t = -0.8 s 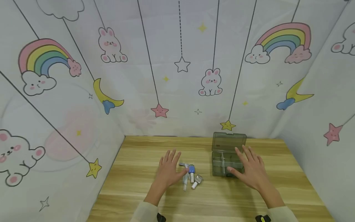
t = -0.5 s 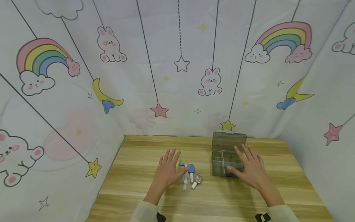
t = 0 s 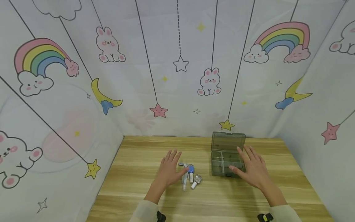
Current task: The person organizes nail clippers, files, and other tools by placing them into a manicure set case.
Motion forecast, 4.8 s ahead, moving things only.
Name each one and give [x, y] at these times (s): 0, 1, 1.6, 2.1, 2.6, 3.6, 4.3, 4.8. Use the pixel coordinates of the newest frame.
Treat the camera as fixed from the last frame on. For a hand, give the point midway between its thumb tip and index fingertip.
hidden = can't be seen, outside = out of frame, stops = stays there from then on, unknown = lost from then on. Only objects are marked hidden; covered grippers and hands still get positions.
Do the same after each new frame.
silver nail clipper: [182, 164] [182, 164] [182, 164] [182, 165] [183, 166] [180, 166] [188, 161] [198, 162]
left hand: [181, 159] [179, 163] [179, 163] [180, 164] [180, 165] [176, 165] [184, 161] [194, 163]
right hand: [230, 156] [243, 158] [239, 158] [240, 162] stops

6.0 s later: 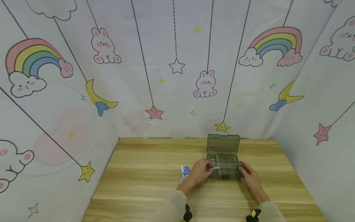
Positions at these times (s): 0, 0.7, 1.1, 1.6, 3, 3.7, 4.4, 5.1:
left hand: [209, 168] [211, 167] [211, 166] [197, 162] [185, 162] stops

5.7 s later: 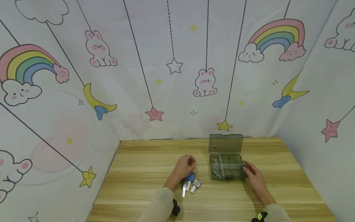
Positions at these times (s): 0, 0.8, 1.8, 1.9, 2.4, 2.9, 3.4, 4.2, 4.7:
left hand: [191, 162] [198, 160] [211, 159] [211, 159] [211, 159] [212, 160] [206, 158] [185, 163] [182, 168]

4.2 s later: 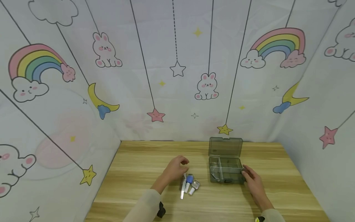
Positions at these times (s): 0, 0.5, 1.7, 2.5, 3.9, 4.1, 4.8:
flat metal nail file: [183, 189] [183, 189] [180, 178] [179, 178] [183, 172] [187, 170] [203, 166]
left hand: [185, 164] [182, 169] [177, 175] [176, 176] [178, 171] [182, 169] [199, 166]

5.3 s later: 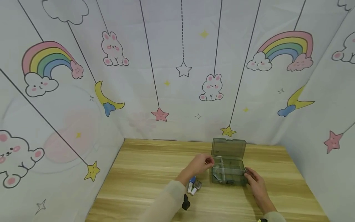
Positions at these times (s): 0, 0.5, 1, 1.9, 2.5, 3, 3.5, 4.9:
flat metal nail file: [216, 164] [222, 164] [226, 166] [234, 167] [234, 170] stops
left hand: [210, 164] [215, 162] [220, 162] [228, 165] [228, 165] [222, 163] [209, 163] [186, 167]

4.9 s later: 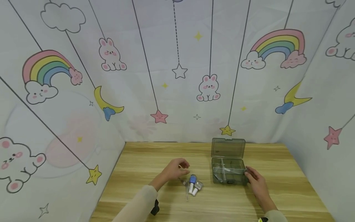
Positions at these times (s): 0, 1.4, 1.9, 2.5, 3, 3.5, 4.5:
translucent glass nail file: [184, 183] [184, 182] [185, 183] [185, 183] [185, 183] [185, 180] [188, 172]
left hand: [186, 167] [180, 178] [180, 181] [180, 180] [180, 180] [177, 178] [181, 171]

